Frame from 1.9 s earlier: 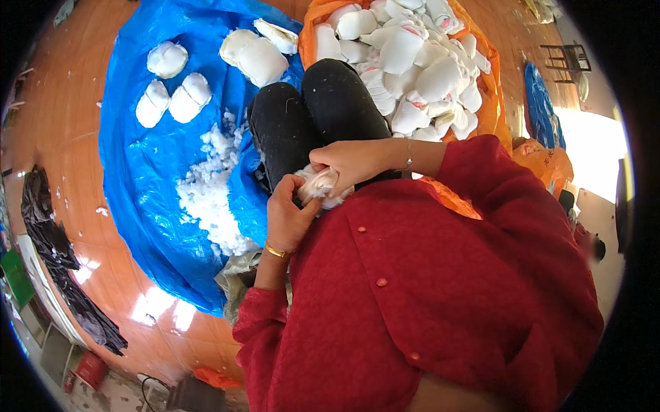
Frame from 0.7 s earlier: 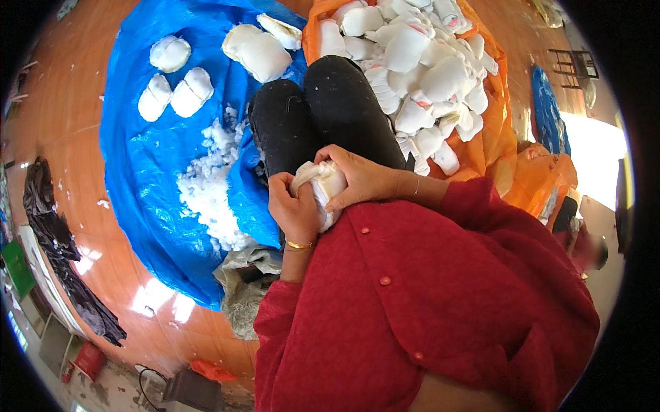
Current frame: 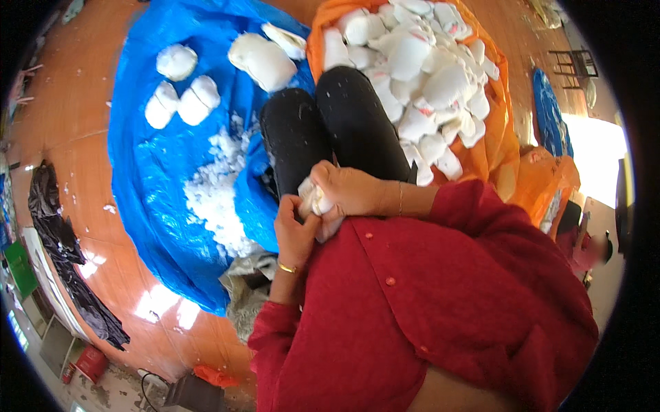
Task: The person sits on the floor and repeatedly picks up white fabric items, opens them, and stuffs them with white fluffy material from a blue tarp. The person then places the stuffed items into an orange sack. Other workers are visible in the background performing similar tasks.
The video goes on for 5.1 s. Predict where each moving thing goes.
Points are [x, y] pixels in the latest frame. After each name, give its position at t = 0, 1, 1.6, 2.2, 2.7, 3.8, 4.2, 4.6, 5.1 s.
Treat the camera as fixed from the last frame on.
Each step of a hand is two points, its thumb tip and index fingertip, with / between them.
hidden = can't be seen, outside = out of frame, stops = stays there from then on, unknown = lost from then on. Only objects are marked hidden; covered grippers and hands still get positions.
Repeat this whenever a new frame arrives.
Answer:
white fabric toy shell: [318, 204] [330, 180] [327, 193] [346, 181] hidden [335, 199] [339, 194] [338, 191] [332, 192]
left hand: [313, 213]/[303, 207] [333, 196]/[314, 186] [289, 224]/[281, 221] [267, 261]/[270, 277] [264, 261]/[268, 280] [324, 220]/[296, 188] [326, 218]/[307, 198] [322, 217]/[305, 203] [325, 211]/[304, 203]
right hand: [320, 220]/[318, 180] [339, 210]/[329, 174] [334, 191]/[318, 166] [350, 185]/[337, 150] unknown

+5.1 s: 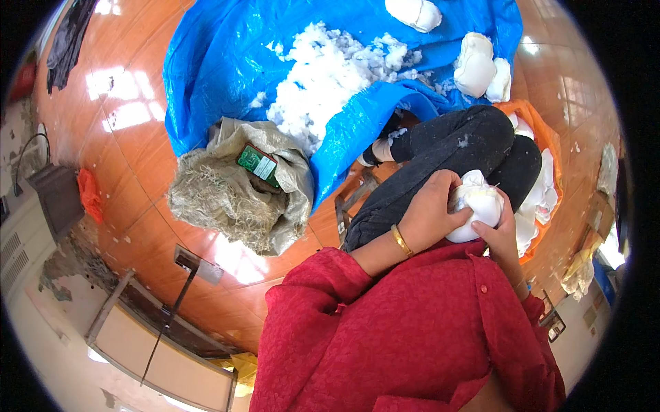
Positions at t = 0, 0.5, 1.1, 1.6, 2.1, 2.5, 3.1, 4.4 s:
white fabric toy shell: [475, 206] [477, 210] [477, 222] [476, 223] [488, 209] [495, 201] [488, 208] [484, 208]
left hand: [467, 212]/[459, 186] [467, 215]/[460, 199] [467, 226]/[468, 204] [465, 229]/[463, 215] [480, 198]/[479, 190] [479, 229]/[488, 185] [477, 222]/[481, 210] [472, 223]/[480, 207]
right hand: [475, 224]/[488, 187] [470, 223]/[481, 203] [480, 232]/[484, 210] [470, 238]/[482, 221] [471, 224]/[491, 201] [497, 207]/[508, 198] [471, 239]/[492, 227] [472, 237]/[486, 224]

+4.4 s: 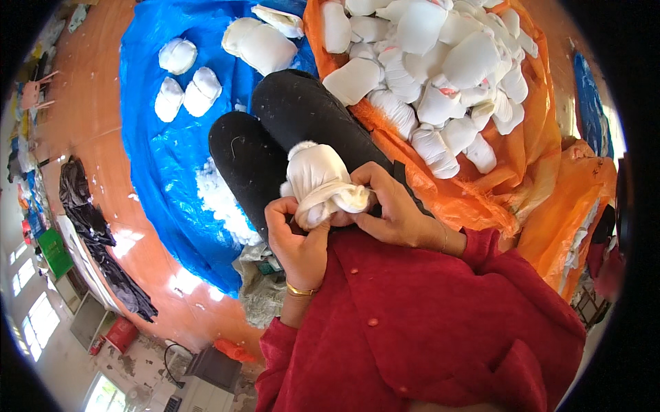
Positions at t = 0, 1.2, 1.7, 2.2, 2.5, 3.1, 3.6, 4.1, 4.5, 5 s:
white fabric toy shell: [322, 185] [341, 202] [345, 151] [369, 159] [373, 141] [342, 213] [343, 209] [340, 190] [370, 144] [340, 118]
left hand: [327, 211]/[300, 206] [330, 230]/[326, 215] [369, 208]/[368, 194] [360, 205]/[340, 170] [383, 193]/[367, 188] [332, 243]/[324, 225] [342, 255]/[335, 247] [327, 225]/[314, 233] [360, 210]/[342, 185] [316, 184]/[303, 178]
right hand: [351, 213]/[352, 184] [329, 159]/[335, 158] [357, 81]/[354, 94] [381, 86]/[364, 88] [377, 69]/[363, 90] [324, 170]/[339, 166] [324, 119]/[338, 145] [334, 92]/[345, 115] [381, 26]/[387, 56] [368, 24]/[378, 49]

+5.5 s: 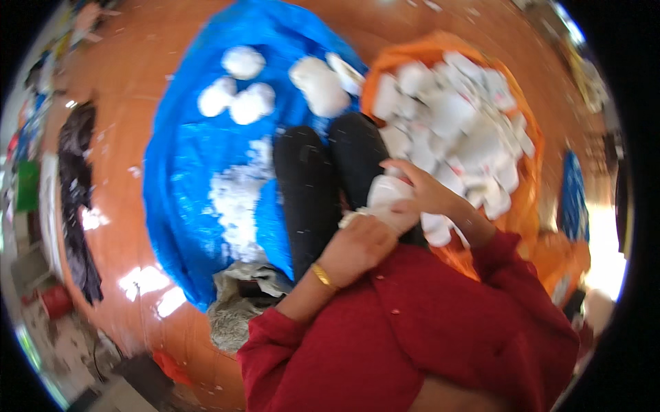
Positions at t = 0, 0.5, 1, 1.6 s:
white fabric toy shell: [388, 204] [383, 225] [388, 243] [386, 184]
left hand: [386, 249]/[388, 243] [370, 238]/[366, 215] [378, 268]/[370, 245] [361, 234]/[339, 205]
right hand: [397, 209]/[388, 166] [400, 221]/[396, 188] [390, 237]/[393, 204] [414, 166]/[425, 160]

